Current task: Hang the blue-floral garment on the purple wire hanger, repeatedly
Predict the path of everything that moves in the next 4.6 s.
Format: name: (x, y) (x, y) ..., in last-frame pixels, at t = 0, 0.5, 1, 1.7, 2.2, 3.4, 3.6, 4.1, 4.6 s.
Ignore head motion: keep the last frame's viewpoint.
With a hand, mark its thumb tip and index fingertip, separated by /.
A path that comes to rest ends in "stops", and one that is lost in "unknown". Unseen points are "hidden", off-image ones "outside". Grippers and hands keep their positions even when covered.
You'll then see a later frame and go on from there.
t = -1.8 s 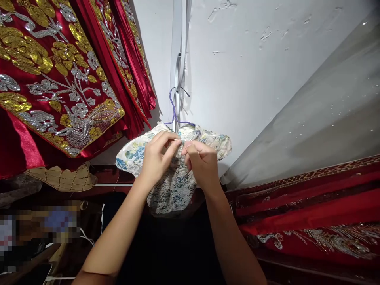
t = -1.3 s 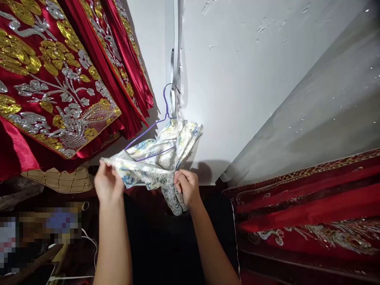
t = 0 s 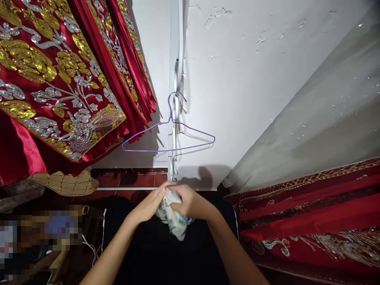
blue-floral white garment: (174, 212) (167, 187) (166, 185) (184, 170) (183, 172) (146, 212) (150, 225) (171, 171) (169, 172)
purple wire hanger: (171, 132) (171, 132) (179, 134) (175, 127) (176, 128) (144, 177) (159, 184) (201, 133) (175, 132)
left hand: (169, 188)/(174, 189) (137, 181)/(139, 184) (139, 143)/(143, 138) (139, 139)/(140, 136) (135, 145)/(135, 145) (146, 165)/(148, 168) (163, 174)/(166, 177) (114, 156)/(135, 161) (136, 179)/(137, 176)
right hand: (173, 203)/(170, 202) (193, 155)/(195, 160) (195, 170)/(193, 166) (220, 146)/(218, 149) unknown

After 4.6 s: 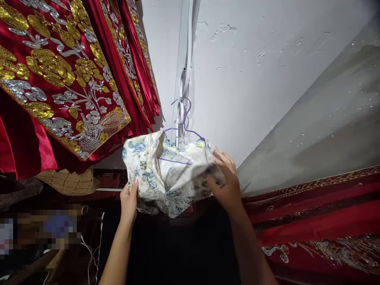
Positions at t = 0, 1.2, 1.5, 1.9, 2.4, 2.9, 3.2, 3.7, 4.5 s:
blue-floral white garment: (171, 174) (183, 170) (183, 170) (176, 168) (178, 169) (184, 170) (175, 162) (175, 188) (172, 228)
left hand: (139, 180)/(139, 177) (175, 190)/(177, 207) (175, 192)/(173, 210) (177, 195)/(175, 212) (177, 196)/(172, 213) (192, 152)/(190, 156) (125, 137)/(125, 142) (142, 174)/(142, 181) (162, 203)/(152, 201)
right hand: (207, 176)/(208, 159) (176, 196)/(175, 207) (174, 199)/(176, 212) (179, 195)/(176, 208) (187, 147)/(184, 158) (193, 156)/(190, 168) (183, 171)/(188, 182) (179, 220)/(181, 234) (182, 221)/(179, 218)

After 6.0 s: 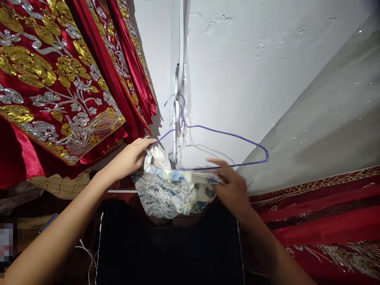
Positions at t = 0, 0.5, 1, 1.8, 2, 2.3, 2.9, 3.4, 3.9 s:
blue-floral white garment: (173, 190) (184, 179) (180, 176) (140, 234) (143, 215) (152, 208) (175, 171) (174, 174) (167, 172)
purple wire hanger: (187, 138) (180, 137) (179, 132) (130, 180) (110, 202) (133, 166) (175, 129) (170, 136) (170, 136)
left hand: (145, 153)/(159, 142) (139, 141)/(140, 140) (139, 146)/(140, 148) (138, 178)/(149, 166) (123, 201)/(130, 185) (124, 154)/(118, 137) (159, 171)/(151, 171) (156, 180)/(160, 184) (165, 203)/(168, 196)
right hand: (215, 182)/(208, 162) (238, 162)/(238, 160) (238, 152)/(224, 157) (183, 236)/(172, 210) (191, 184)/(191, 163) (202, 160)/(204, 175) (238, 145)/(228, 152) (204, 184)/(202, 188) (170, 200)/(172, 215)

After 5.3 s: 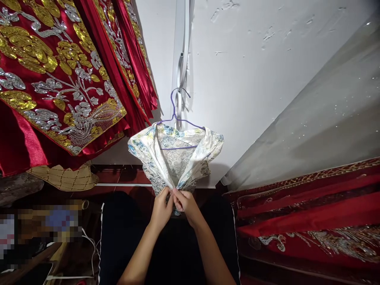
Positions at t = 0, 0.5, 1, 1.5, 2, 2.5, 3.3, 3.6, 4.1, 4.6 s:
blue-floral white garment: (176, 162) (172, 164) (172, 167) (162, 163) (178, 181) (175, 205) (161, 186) (178, 187) (195, 189) (174, 177)
purple wire hanger: (175, 127) (175, 127) (175, 127) (167, 127) (165, 126) (178, 130) (178, 130) (178, 130) (178, 130) (182, 130)
left hand: (174, 195)/(176, 199) (175, 191)/(175, 196) (177, 138)/(179, 140) (110, 164)/(116, 166) (158, 174)/(162, 173) (182, 195)/(185, 184) (141, 194)/(131, 204) (165, 211)/(158, 217) (186, 220)/(185, 216) (134, 152)/(144, 149)
right hand: (174, 188)/(175, 202) (189, 123)/(188, 134) (183, 138)/(179, 150) (176, 166)/(172, 179) (185, 191)/(187, 203) (182, 164)/(171, 185) (184, 153)/(179, 145) (196, 155)/(200, 159) (204, 156)/(209, 162) (202, 155)/(212, 161)

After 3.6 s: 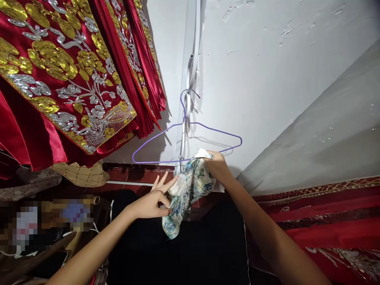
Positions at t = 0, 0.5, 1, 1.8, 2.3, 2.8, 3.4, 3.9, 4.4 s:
blue-floral white garment: (185, 190) (203, 193) (181, 179) (195, 173) (187, 173) (167, 213) (133, 206) (178, 164) (169, 169)
purple wire hanger: (186, 134) (186, 134) (191, 132) (183, 128) (183, 126) (139, 176) (159, 157) (186, 120) (189, 128)
left hand: (172, 213)/(165, 218) (193, 224)/(192, 220) (143, 153)/(152, 151) (152, 130)/(153, 131) (147, 136)/(148, 140) (150, 129)/(155, 137) (177, 150)/(178, 135) (149, 156)/(153, 157) (157, 175)/(158, 170)
right hand: (204, 158)/(209, 162) (213, 159)/(219, 165) (210, 158)/(222, 165) (240, 145)/(243, 156) unknown

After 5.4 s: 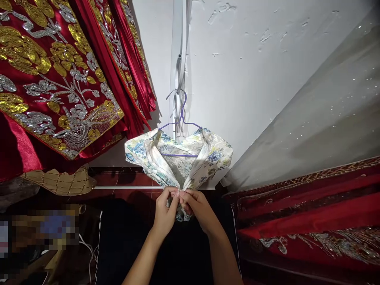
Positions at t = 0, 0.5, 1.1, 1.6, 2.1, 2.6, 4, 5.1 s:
blue-floral white garment: (178, 165) (171, 169) (175, 167) (173, 167) (171, 169) (171, 164) (173, 164) (196, 199)
left hand: (179, 194)/(180, 196) (177, 194)/(176, 199) (180, 197)/(181, 200) (180, 196)/(179, 201) (178, 199)/(178, 203) (178, 198)/(178, 203) (175, 148)/(174, 149) (172, 183)/(176, 190)
right hand: (180, 192)/(183, 204) (198, 164)/(196, 173) (180, 185)/(184, 189) (186, 176)/(188, 181) (205, 122)/(207, 130) (177, 163)/(183, 169) (178, 152)/(181, 160) (192, 181)/(182, 191)

